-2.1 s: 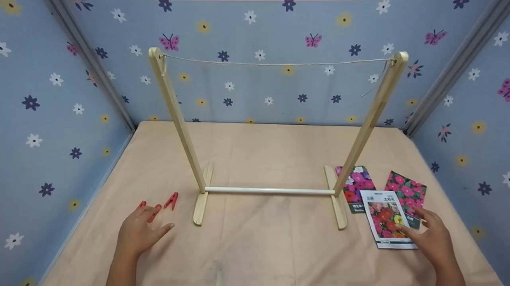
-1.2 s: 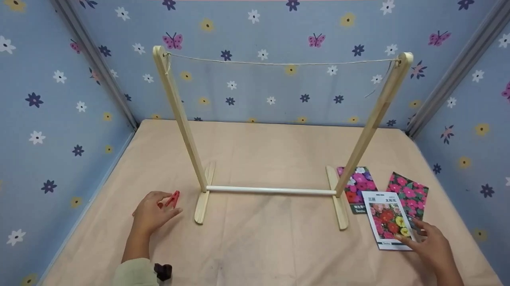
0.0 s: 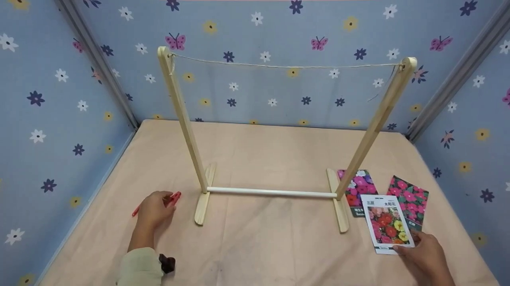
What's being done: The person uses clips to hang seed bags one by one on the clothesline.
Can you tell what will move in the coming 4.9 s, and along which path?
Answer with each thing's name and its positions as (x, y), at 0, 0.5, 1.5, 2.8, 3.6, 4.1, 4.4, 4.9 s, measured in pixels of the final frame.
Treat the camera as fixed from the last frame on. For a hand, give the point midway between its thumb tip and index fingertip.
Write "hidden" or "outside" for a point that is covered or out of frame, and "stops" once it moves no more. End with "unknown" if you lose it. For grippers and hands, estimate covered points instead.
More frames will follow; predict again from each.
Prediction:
white seed packet: (387, 224) (387, 222) (387, 221) (376, 211) (332, 198) (310, 192) (303, 181) (290, 159)
red clothespin: (174, 199) (174, 195) (180, 197) (183, 166) (182, 144) (179, 122) (175, 106) (178, 73)
left hand: (169, 197) (169, 192) (176, 195) (174, 160) (172, 140) (167, 117) (164, 100) (164, 66)
right hand: (395, 235) (396, 232) (406, 228) (391, 220) (349, 208) (329, 199) (321, 188) (309, 170)

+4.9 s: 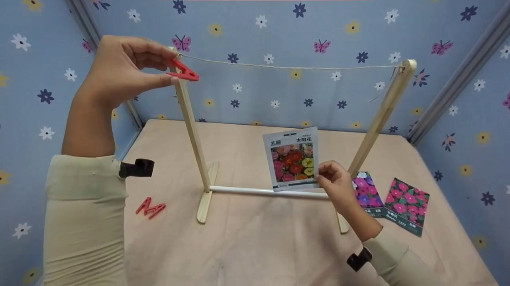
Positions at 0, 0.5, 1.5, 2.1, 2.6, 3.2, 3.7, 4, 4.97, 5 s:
white seed packet: (292, 159) (271, 148) (234, 115) (225, 103) (221, 98) (219, 100) (216, 101) stops
red clothespin: (185, 71) (176, 48) (180, 47) (186, 50) (188, 53) (195, 57) stops
left hand: (172, 65) (164, 40) (164, 37) (171, 39) (174, 39) (180, 43) (183, 46) stops
right hand: (311, 169) (293, 157) (258, 124) (249, 116) (246, 113) (242, 117) (238, 120) (237, 121) (243, 124) (244, 124)

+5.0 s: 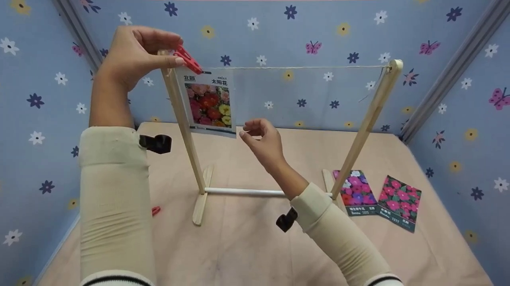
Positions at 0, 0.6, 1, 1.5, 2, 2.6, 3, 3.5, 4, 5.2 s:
left hand: (176, 48) (154, 50) (155, 76) (169, 122) (191, 157) (200, 173) (201, 177) (197, 181) (189, 185) (151, 201)
right hand: (237, 126) (247, 141) (256, 150) (271, 157) (282, 167) (296, 173) (306, 176) (321, 183) (340, 185) (387, 195)

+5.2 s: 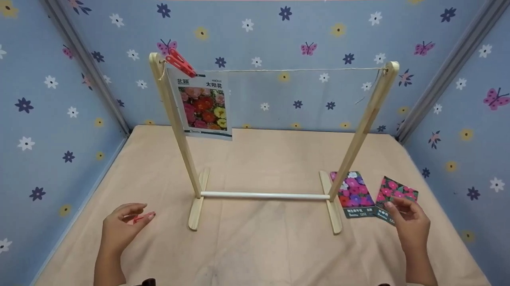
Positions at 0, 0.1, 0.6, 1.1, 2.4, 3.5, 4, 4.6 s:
dark green seed packet with pink flowers: (396, 198) (396, 198) (396, 198) (396, 198) (393, 214) (398, 214) (401, 214) (406, 212)
red clothespin: (144, 218) (144, 218) (144, 218) (144, 218) (150, 220) (148, 221) (150, 222) (155, 217)
left hand: (145, 206) (142, 209) (136, 217) (136, 219) (141, 221) (139, 218) (142, 221) (146, 216)
right hand: (385, 197) (390, 198) (407, 206) (410, 213) (402, 221) (409, 221) (413, 222) (412, 218)

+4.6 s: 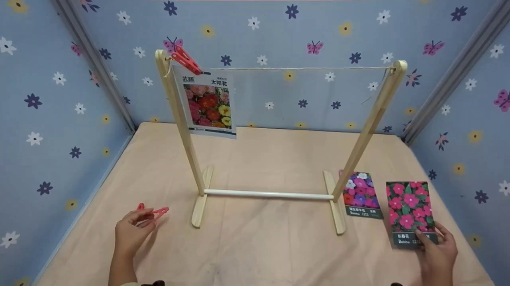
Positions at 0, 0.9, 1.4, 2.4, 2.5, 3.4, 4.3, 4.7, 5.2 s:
dark green seed packet with pink flowers: (411, 214) (392, 200) (386, 197) (354, 194) (352, 195) (319, 189) (307, 187) (297, 173) (289, 160)
red clothespin: (159, 213) (182, 208) (189, 203) (200, 195) (201, 194) (212, 179) (227, 154) (231, 141) (234, 116)
left hand: (150, 212) (173, 207) (179, 202) (190, 193) (190, 192) (201, 178) (216, 150) (218, 138) (221, 111)
right hand: (418, 220) (406, 208) (402, 204) (373, 198) (371, 198) (335, 196) (318, 190) (312, 181) (307, 169)

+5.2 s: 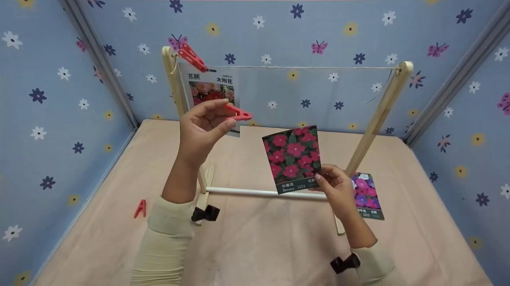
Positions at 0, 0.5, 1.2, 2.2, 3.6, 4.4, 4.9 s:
dark green seed packet with pink flowers: (292, 159) (285, 146) (280, 126) (277, 109) (274, 107) stops
red clothespin: (239, 114) (244, 88) (250, 60) (259, 66) stops
left hand: (226, 109) (229, 82) (235, 53) (246, 55) (250, 60) (245, 57) (233, 69)
right hand: (310, 169) (302, 157) (297, 138) (291, 125) (286, 125) (294, 127) (302, 132)

